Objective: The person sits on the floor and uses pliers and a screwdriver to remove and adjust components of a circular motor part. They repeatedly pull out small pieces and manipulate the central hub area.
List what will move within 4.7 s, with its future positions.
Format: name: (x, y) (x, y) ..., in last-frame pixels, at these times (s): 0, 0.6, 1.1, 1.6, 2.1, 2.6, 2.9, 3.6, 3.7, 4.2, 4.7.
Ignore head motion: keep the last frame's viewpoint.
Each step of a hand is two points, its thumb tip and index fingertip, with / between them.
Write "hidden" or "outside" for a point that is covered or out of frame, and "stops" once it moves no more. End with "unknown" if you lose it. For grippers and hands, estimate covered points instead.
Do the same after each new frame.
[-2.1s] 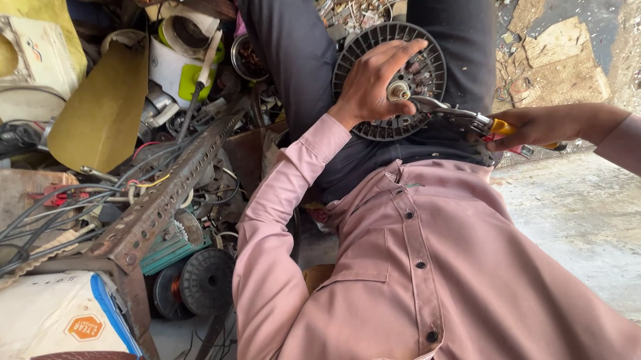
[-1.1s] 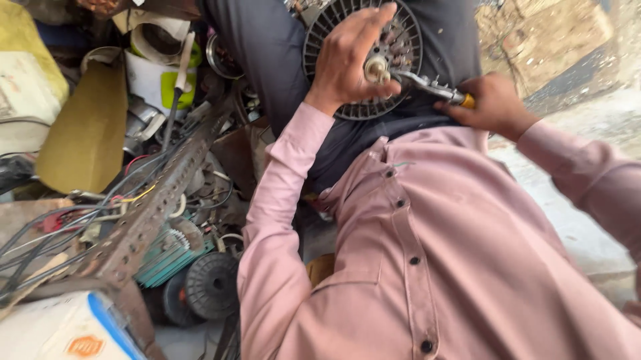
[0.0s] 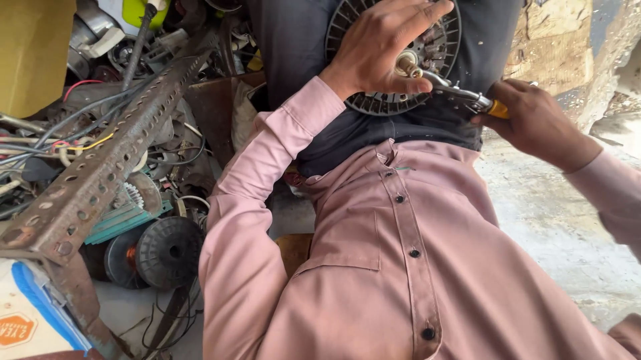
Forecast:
round motor part with black spoked grille: (393, 50) (400, 49) (402, 61) (409, 49) (402, 47) (397, 46) (393, 51) (397, 53) (399, 53) (418, 59) (426, 73)
snips with yellow and red handles: (479, 102) (480, 105) (479, 115) (488, 121) (485, 119) (476, 96) (477, 106) (469, 110) (466, 111) (465, 109) (560, 34)
left hand: (423, 84)/outside (427, 86)/(439, 12) (436, 85)/(438, 16) (429, 83)/outside (427, 83)/outside (425, 76)/outside (424, 80)/outside (429, 84)/outside (428, 88)/outside (421, 77)/outside (416, 106)/(418, 55)
right hand: (475, 120)/(488, 103) (472, 129)/(486, 124) (464, 125)/(487, 115) (478, 142)/(498, 142) (475, 138)/(499, 140) (467, 115)/(488, 123) (469, 132)/(478, 120) (459, 125)/(473, 138) (456, 128)/(473, 136) (460, 129)/(468, 131) (551, 36)/(535, 55)

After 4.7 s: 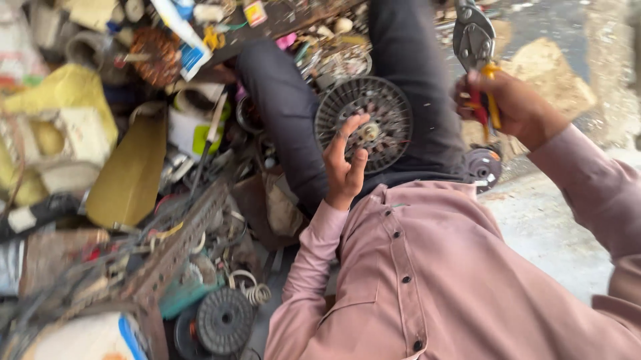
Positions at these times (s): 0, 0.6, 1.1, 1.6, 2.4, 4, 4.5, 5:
round motor part with black spoked grille: (364, 125) (396, 92) (401, 98) (391, 106) (376, 92) (360, 136) (347, 123) (347, 123)
snips with yellow and red handles: (478, 70) (497, 71) (476, 59) outside outside hidden hidden hidden
left hand: (360, 148)/(358, 115) (407, 127)/(407, 124) (408, 122)/(406, 123) (413, 117)/(409, 123) (417, 116)/(410, 123) (276, 179)/(286, 156) (253, 170)/(262, 154) (230, 155)/(236, 150)
right hand: (472, 73)/(468, 89) (507, 66)/(485, 79) (473, 76)/(455, 77) outside outside (375, 167)/(335, 125) outside outside

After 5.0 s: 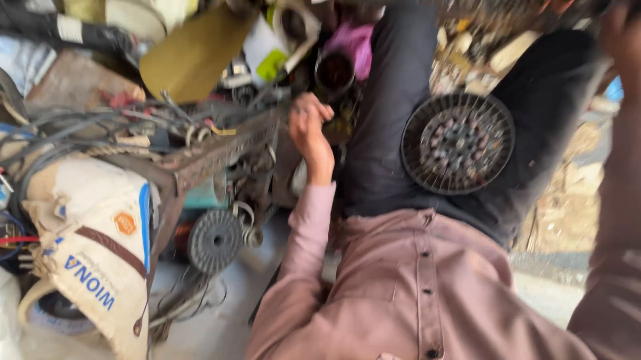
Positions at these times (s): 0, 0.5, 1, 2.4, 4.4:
round motor part with black spoked grille: (458, 143) (458, 145) (459, 142) (474, 149) (452, 144)
long-nose pliers with blue handles: hidden (513, 193) (495, 197) (467, 192) (469, 206)
left hand: (310, 103)/(316, 102) (475, 138)/(483, 117) (478, 135)/(484, 109) (471, 137)/(478, 116) (480, 132)/(469, 126)
right hand: (609, 64)/(622, 61) (520, 235)/(502, 209) (506, 227)/(490, 208) (458, 223)/(478, 177) (488, 249)/(467, 224)

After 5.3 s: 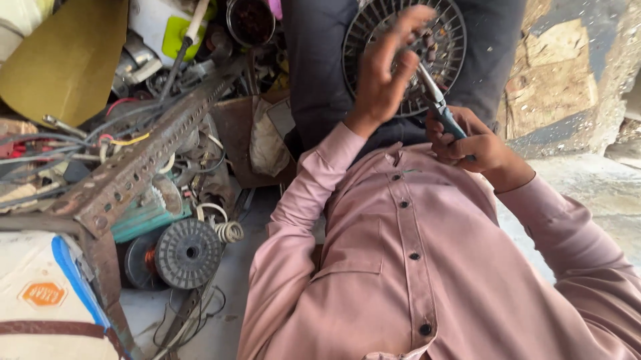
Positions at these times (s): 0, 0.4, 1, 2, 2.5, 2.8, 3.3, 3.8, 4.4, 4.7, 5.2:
round motor part with black spoked grille: (404, 54) (404, 59) (404, 59) (406, 52) (406, 58) (404, 58) (408, 60) (406, 55) (409, 58) (409, 58) (395, 66)
long-nose pliers with blue handles: (440, 105) (396, 119) (438, 131) (437, 104) (432, 109) (426, 114) (436, 104) (446, 105) (391, 133) (430, 129) (429, 127)
left hand: (408, 58)/(425, 12) (291, 31)/(299, 21) (381, 32)/(375, 32) (403, 31)/outside (412, 36)/outside (408, 34)/outside (411, 36)/(399, 3) (405, 36)/outside (311, 44)/(338, 68) (194, 6)/outside (408, 34)/(402, 33)
right hand: (454, 152)/(438, 128) (418, 164)/(397, 142) (461, 167)/(439, 149) (437, 141)/(454, 121) (435, 144)/(431, 132) (424, 144)/(426, 123) (443, 134)/(455, 114) (459, 146)/(446, 129) (419, 170)/(394, 152) (450, 170)/(426, 151) (451, 163)/(430, 148)

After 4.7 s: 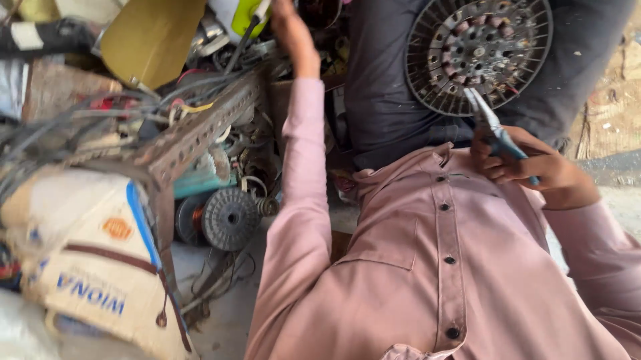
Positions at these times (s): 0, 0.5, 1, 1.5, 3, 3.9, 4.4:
round motor part with black spoked grille: (479, 49) (464, 59) (472, 53) (470, 53) (473, 53) (473, 54) (482, 51)
long-nose pliers with blue handles: (494, 128) (493, 129) (484, 117) (494, 132) (503, 123) (481, 109) (515, 116)
left hand: outside (485, 25)/(478, 24) (492, 21)/(487, 17) (485, 13)/(482, 14) (492, 23)/(490, 12) (488, 20)/(488, 20) (470, 46)/(481, 12)
right hand: (510, 174)/(485, 151) (512, 170)/(490, 151) (479, 151)/(480, 136) (489, 162)/(497, 145) (492, 155)/(524, 137) (476, 145)/(500, 120) (518, 160)/(511, 137)

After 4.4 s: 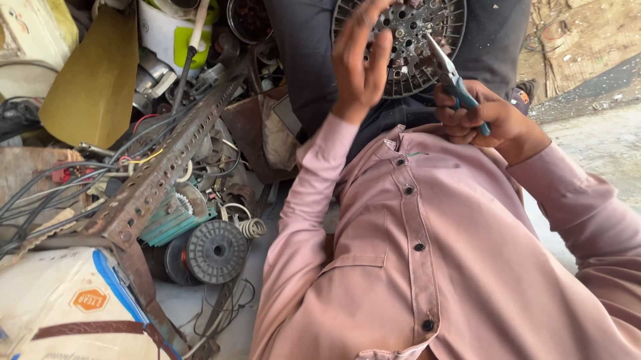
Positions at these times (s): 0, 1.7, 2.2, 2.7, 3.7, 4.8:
round motor part with black spoked grille: (399, 32) (406, 35) (411, 32) (414, 31) (414, 31) hidden
long-nose pliers with blue handles: (455, 83) (453, 97) (448, 91) (441, 80) (390, 124) (442, 95)
left hand: (384, 32)/outside outside (406, 0)/outside (405, 1)/outside (280, 58)/(305, 62) unknown
right hand: (469, 125)/(457, 104) (477, 127)/(450, 117) (460, 124)/(441, 102) (438, 114)/(451, 91) (414, 154)/(381, 131) (449, 127)/(440, 112)

